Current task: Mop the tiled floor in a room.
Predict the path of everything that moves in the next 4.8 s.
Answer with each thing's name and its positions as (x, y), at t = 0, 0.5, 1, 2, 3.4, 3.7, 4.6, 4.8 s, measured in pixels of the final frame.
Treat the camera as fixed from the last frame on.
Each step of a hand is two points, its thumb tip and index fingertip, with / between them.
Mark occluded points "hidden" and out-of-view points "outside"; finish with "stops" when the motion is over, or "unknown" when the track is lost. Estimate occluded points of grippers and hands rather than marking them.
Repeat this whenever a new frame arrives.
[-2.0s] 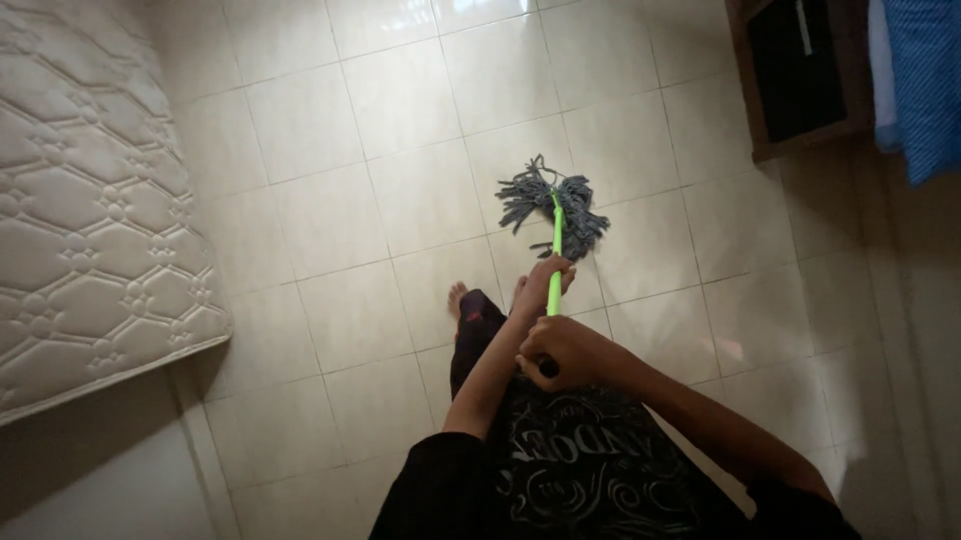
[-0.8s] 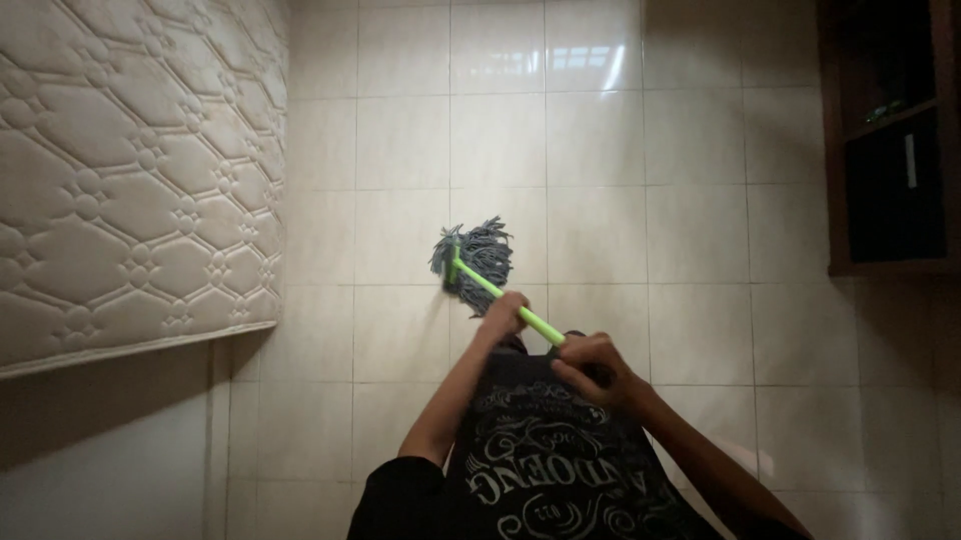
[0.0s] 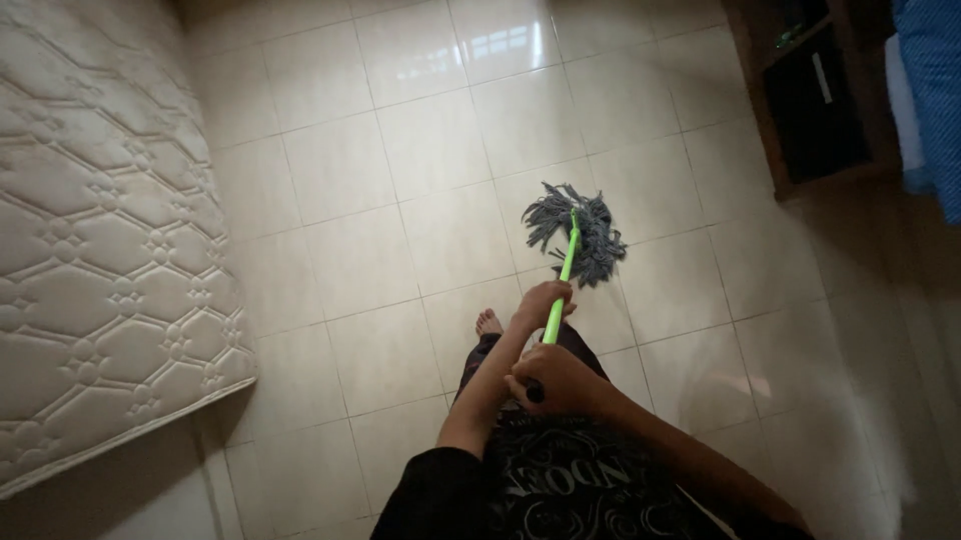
string mop with green handle and gray head: (572, 249) (474, 269) (410, 275) (581, 235) (519, 257) (613, 254) (412, 279) (375, 285)
left hand: (574, 306)/(565, 303) (514, 310)/(509, 308) (472, 312)/(465, 311) (599, 285)/(593, 283) (566, 292)/(564, 288) (615, 295)/(607, 295) (461, 311)/(463, 305) (432, 317)/(430, 314)
right hand: (511, 388)/(533, 392) (502, 371)/(537, 373) (485, 373)/(515, 370) (570, 372)/(594, 373) (574, 360)/(607, 360) (567, 366)/(583, 367) (453, 365)/(484, 363) (430, 362)/(458, 358)

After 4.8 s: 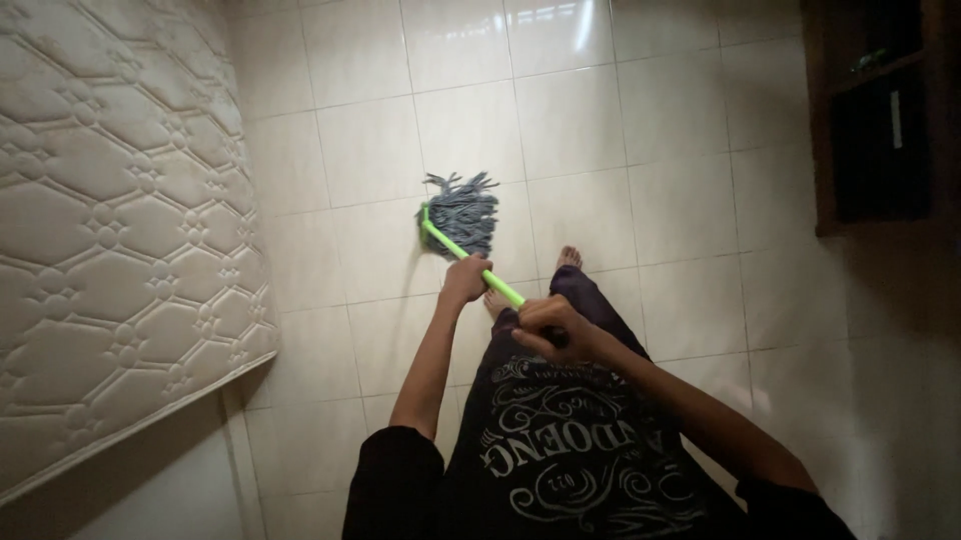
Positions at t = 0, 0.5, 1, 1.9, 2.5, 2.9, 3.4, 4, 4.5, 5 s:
string mop with green handle and gray head: (446, 241) (506, 231) (607, 202) (452, 215) (555, 200) (638, 197) (546, 195) (452, 210) (566, 205) (634, 188)
left hand: (489, 279)/(487, 276) (557, 275)/(546, 273) (617, 241)/(610, 240) (499, 260)/(493, 258) (593, 251)/(585, 253) (639, 252)/(635, 242) (579, 252)/(568, 250) (501, 248)/(499, 246) (597, 244)/(590, 247) (635, 233)/(627, 229)
right hand: (514, 333)/(545, 333) (575, 352)/(615, 354) (584, 335)/(610, 336) (537, 309)/(563, 311) (589, 318)/(626, 321) (596, 312)/(621, 317) (582, 305)/(620, 308) (539, 299)/(569, 298) (619, 315)/(656, 318) (618, 312)/(642, 315)

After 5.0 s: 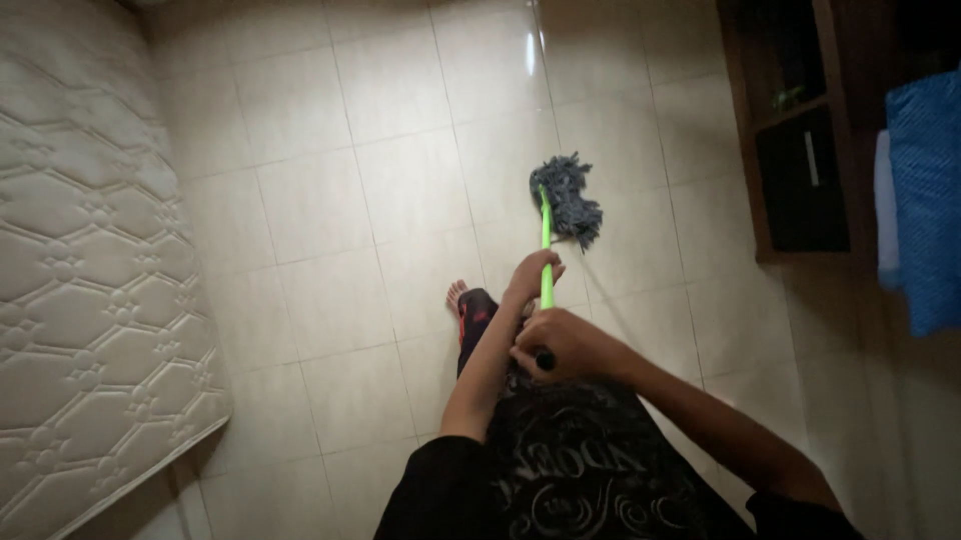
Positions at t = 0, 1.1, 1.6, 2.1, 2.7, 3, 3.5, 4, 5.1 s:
string mop with green handle and gray head: (547, 226) (306, 240) (403, 213) (449, 208) (300, 235) (299, 235) (425, 215) (464, 206) (239, 190)
left hand: (563, 264)/(557, 260) (386, 272)/(379, 273) (460, 257)/(451, 261) (478, 255)/(473, 252) (377, 272)/(367, 274) (381, 266)/(373, 271) (474, 264)/(470, 264) (495, 256)/(488, 256) (341, 242)/(342, 248)
right hand: (520, 359)/(543, 360) (357, 318)/(384, 319) (363, 313)/(393, 318) (373, 322)/(397, 326) (324, 324)/(353, 320) (329, 326)/(360, 324) (398, 327)/(427, 329) (403, 315)/(427, 318) (245, 271)/(272, 270)

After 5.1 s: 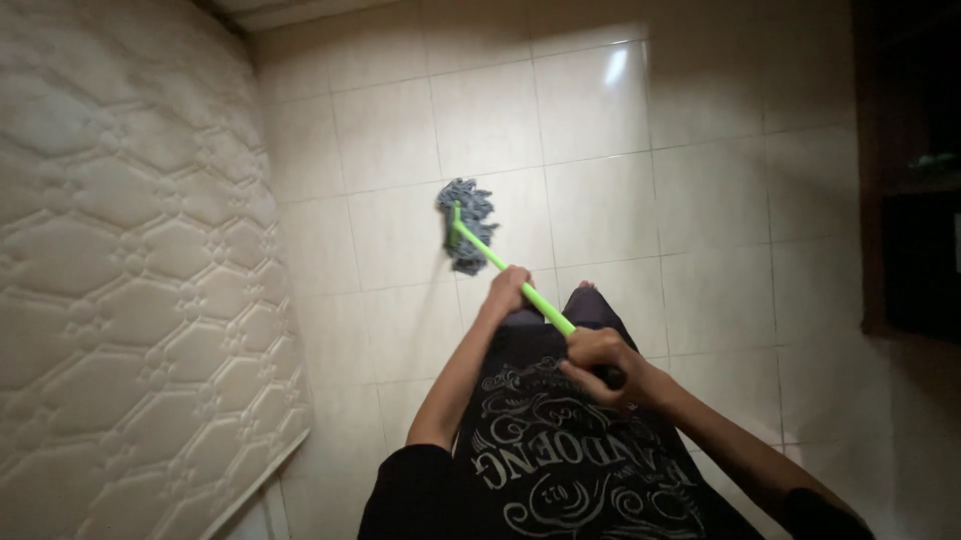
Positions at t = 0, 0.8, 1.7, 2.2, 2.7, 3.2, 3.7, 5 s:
string mop with green handle and gray head: (478, 245) (619, 254) (467, 262) (571, 261) (677, 246) (592, 259) (509, 264) (692, 233)
left hand: (534, 284)/(534, 290) (615, 306)/(609, 298) (517, 293)/(510, 292) (609, 294)/(599, 297) (672, 283)/(666, 276) (615, 289)/(605, 290) (550, 284)/(538, 286) (685, 267)/(678, 265)
right hand: (564, 367)/(600, 373) (537, 377)/(560, 387) (556, 368)/(584, 370) (650, 395)/(692, 404) (656, 388)/(679, 394) (636, 388)/(673, 396) (601, 365)/(629, 365) (674, 372)/(698, 381)

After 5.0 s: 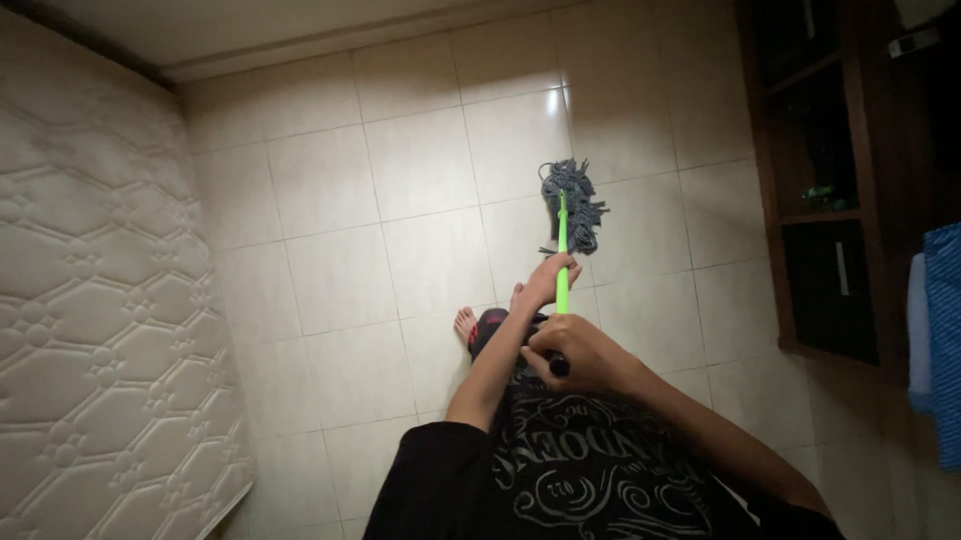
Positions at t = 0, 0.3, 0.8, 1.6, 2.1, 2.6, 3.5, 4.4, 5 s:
string mop with green handle and gray head: (563, 231) (513, 240) (360, 247) (411, 230) (462, 232) (343, 241) (439, 213) (388, 214) (334, 220)
left hand: (579, 269)/(573, 268) (546, 279)/(537, 279) (429, 278)/(420, 283) (473, 274)/(465, 277) (490, 280)/(488, 277) (406, 283)/(406, 279) (497, 253)/(491, 258) (446, 261)/(438, 260) (411, 257)/(406, 259)
right hand: (529, 357)/(552, 363) (515, 353)/(543, 358) (416, 334)/(442, 334) (368, 340)/(395, 348) (366, 344)/(389, 351) (355, 335)/(381, 340) (452, 311)/(487, 317) (396, 319)/(426, 320) (400, 302)/(424, 304)

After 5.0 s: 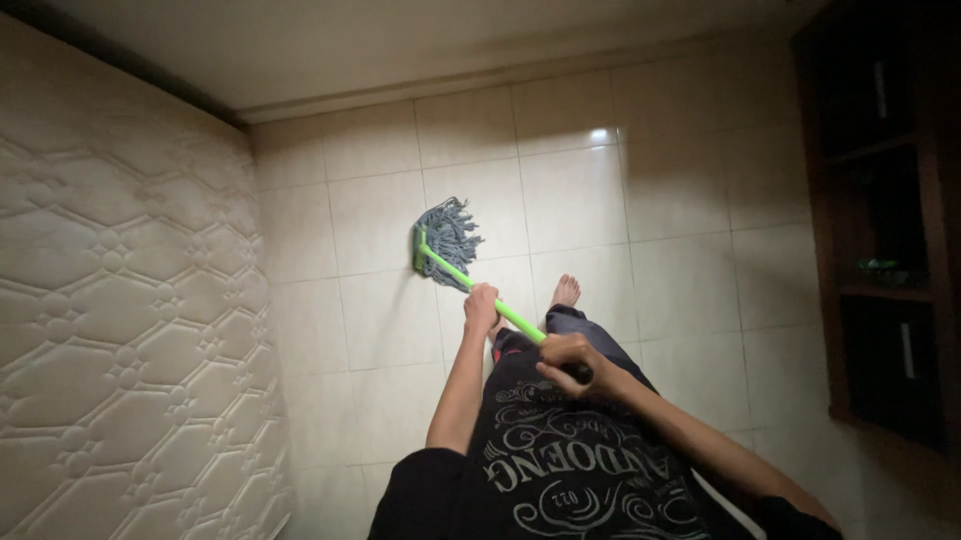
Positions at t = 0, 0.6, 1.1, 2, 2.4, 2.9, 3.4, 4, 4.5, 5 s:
string mop with green handle and gray head: (446, 267) (588, 243) (585, 234) (402, 246) (505, 227) (558, 224) (459, 234) (504, 223) (652, 194) (622, 195)
left hand: (501, 298)/(495, 300) (608, 281)/(601, 280) (597, 280)/(590, 276) (461, 281)/(460, 279) (556, 280)/(550, 276) (571, 269)/(565, 266) (508, 265)/(498, 266) (546, 256)/(544, 256) (660, 238)/(652, 242) (628, 249)/(618, 245)
right hand: (539, 367)/(566, 370) (588, 364)/(619, 372) (569, 357)/(595, 364) (502, 336)/(523, 345) (563, 344)/(593, 362) (499, 348)/(525, 360) (505, 325)/(538, 328) (621, 309)/(652, 318) (696, 309)/(726, 317) (608, 324)/(637, 330)

